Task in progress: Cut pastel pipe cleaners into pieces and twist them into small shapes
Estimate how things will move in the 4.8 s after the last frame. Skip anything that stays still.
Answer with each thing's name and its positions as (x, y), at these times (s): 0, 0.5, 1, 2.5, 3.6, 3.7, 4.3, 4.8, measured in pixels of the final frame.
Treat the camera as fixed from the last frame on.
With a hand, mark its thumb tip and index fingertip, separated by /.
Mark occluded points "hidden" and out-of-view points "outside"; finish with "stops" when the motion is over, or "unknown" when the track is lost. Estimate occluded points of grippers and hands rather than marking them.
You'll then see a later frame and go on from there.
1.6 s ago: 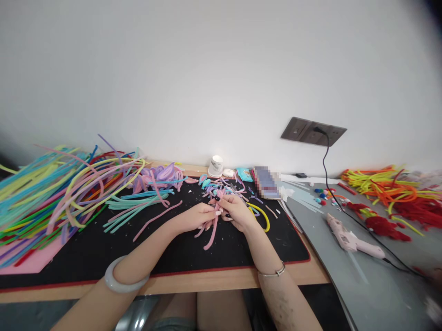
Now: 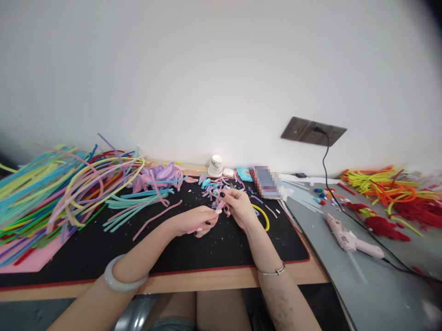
folded pink pipe cleaner: (211, 219) (212, 218) (220, 212) (212, 221) stops
left hand: (221, 210)/(211, 223) (222, 212)/(212, 226) (222, 218)/(216, 236) (219, 219)/(219, 226) stops
right hand: (223, 194)/(223, 197) (224, 193)/(226, 198) (232, 190)/(235, 196) (217, 199)/(221, 202) (217, 199)/(212, 197) (218, 198)/(211, 195) (219, 197)/(213, 194) (219, 196)/(216, 198)

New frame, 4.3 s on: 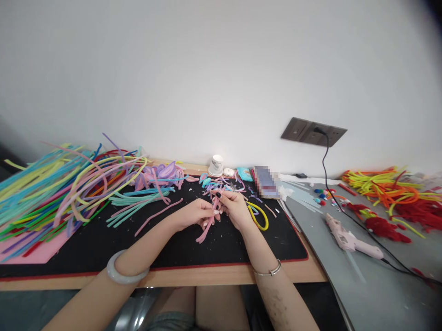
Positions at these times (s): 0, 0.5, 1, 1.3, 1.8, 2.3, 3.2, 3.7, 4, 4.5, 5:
folded pink pipe cleaner: (211, 218) (210, 219) (212, 218) (213, 217) (219, 210) (222, 208) (229, 194) (215, 219) (216, 220) (209, 199) (209, 200)
left hand: (221, 212)/(220, 221) (221, 213)/(219, 221) (221, 217)/(219, 227) (221, 217)/(220, 225) (221, 221)/(218, 229) (222, 221)/(220, 226) (221, 232)/(219, 233) (222, 211)/(217, 221) (222, 217)/(217, 225) (212, 195)/(211, 202) (209, 191)/(210, 197)
right hand: (219, 195)/(213, 192) (219, 194)/(215, 196) (220, 196)/(223, 199) (222, 195)/(226, 199) (230, 191)/(234, 194) (236, 188)/(240, 191) (246, 185)/(250, 188) (222, 195)/(225, 197) (219, 196)/(220, 196) (211, 208)/(210, 217) (211, 208)/(208, 215)

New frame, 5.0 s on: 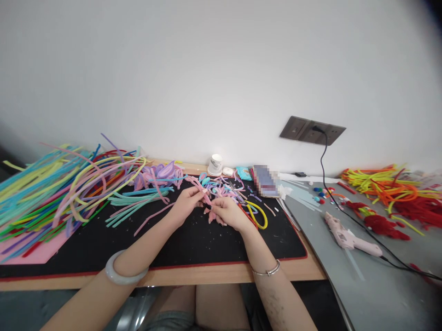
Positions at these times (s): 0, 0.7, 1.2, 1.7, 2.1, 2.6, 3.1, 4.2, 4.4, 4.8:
folded pink pipe cleaner: (208, 200) (209, 201) (212, 203) (213, 205) (214, 208) (214, 209) (215, 211) (218, 200) stops
left hand: (208, 190)/(209, 196) (210, 194)/(207, 199) (214, 203)/(211, 211) (214, 207)/(212, 212) (217, 208)/(213, 217) (218, 212)/(214, 219) (220, 215)/(216, 222) (218, 207)/(216, 211) (217, 205)/(217, 212) (217, 199)/(214, 211)
right hand: (210, 207)/(207, 214) (213, 207)/(210, 203) (218, 194)/(219, 200) (220, 195)/(221, 197) (217, 198)/(219, 200) (216, 199)/(221, 200) (217, 199)/(223, 197) (224, 191)/(227, 190) stops

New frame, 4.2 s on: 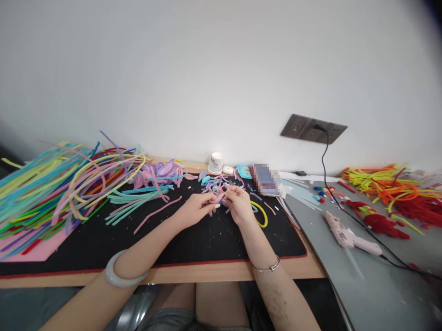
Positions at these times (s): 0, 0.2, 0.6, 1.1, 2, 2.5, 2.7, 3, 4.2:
folded pink pipe cleaner: (218, 199) (218, 199) (218, 197) (215, 195) (217, 196) (214, 196) (214, 196) (213, 194) (211, 193)
left hand: (218, 205)/(216, 209) (217, 203)/(217, 210) (217, 197)/(214, 209) (216, 199)/(213, 196) (215, 195)/(219, 201) (210, 194)/(206, 203) (209, 194)/(204, 204) (210, 191)/(208, 199) (207, 187)/(206, 189)

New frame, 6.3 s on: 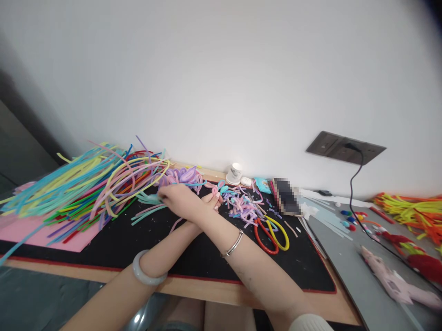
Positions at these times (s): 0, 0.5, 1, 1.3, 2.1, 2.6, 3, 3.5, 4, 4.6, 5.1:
folded pink pipe cleaner: (215, 192) (214, 194) (221, 195) (224, 197) (230, 204) hidden hidden hidden hidden (236, 209) (236, 210)
short light blue pipe cleaner: (178, 187) (215, 162) (229, 193) (229, 197) (235, 202) (234, 200) (237, 202) (241, 208) (248, 221) (248, 206) (246, 207)
left hand: (222, 193)/(221, 201) (221, 190)/(221, 200) (226, 197)/(227, 197) (227, 200)/(230, 199) (231, 206)/(239, 199) (226, 203)/(237, 195) (227, 205)/(238, 197) (231, 221)/(246, 221) (236, 231)/(250, 235) (233, 213)/(241, 212) (232, 215)/(239, 219)
right hand: (168, 194)/(164, 199) (219, 158)/(217, 159) (236, 198)/(233, 203) (235, 210)/(233, 215) (236, 206)/(233, 211) (238, 208)/(237, 205) (244, 204)/(244, 202) (248, 207)/(245, 204) (248, 212)/(248, 216) (259, 198)/(260, 203) (255, 200)/(256, 203)

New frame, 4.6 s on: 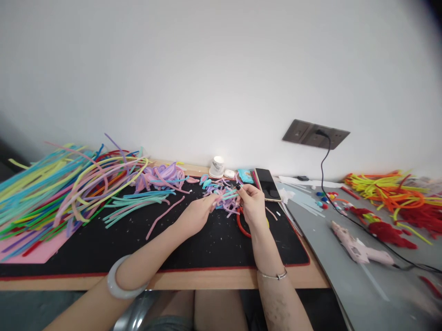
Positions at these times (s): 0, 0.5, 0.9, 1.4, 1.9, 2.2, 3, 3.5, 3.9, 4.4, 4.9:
folded pink pipe cleaner: (217, 200) (217, 201) (213, 197) (209, 193) (210, 196) (212, 198) (214, 202) (214, 202) (213, 200) (211, 197) (209, 194)
short light blue pipe cleaner: (228, 196) (226, 197) (222, 195) (220, 191) (219, 193) (219, 196) (217, 197) (216, 200) (217, 200) (217, 200) (219, 193)
left hand: (213, 204)/(222, 202) (212, 206)/(220, 209) (214, 195)/(213, 207) (209, 192)/(206, 202) (209, 196)/(205, 206) (209, 200)/(208, 208) (210, 202)/(211, 210) (214, 202)/(214, 210) (214, 205)/(213, 210) (215, 203)/(213, 207) (210, 193)/(208, 202)
right hand: (238, 187)/(239, 191) (234, 189)/(235, 192) (231, 189)/(232, 192) (222, 197)/(222, 191) (220, 198)/(213, 195) (217, 201)/(210, 198) (217, 199)/(223, 207) (220, 196)/(224, 207) (218, 200)/(222, 207) (218, 198)/(222, 206) (223, 199)/(220, 192)

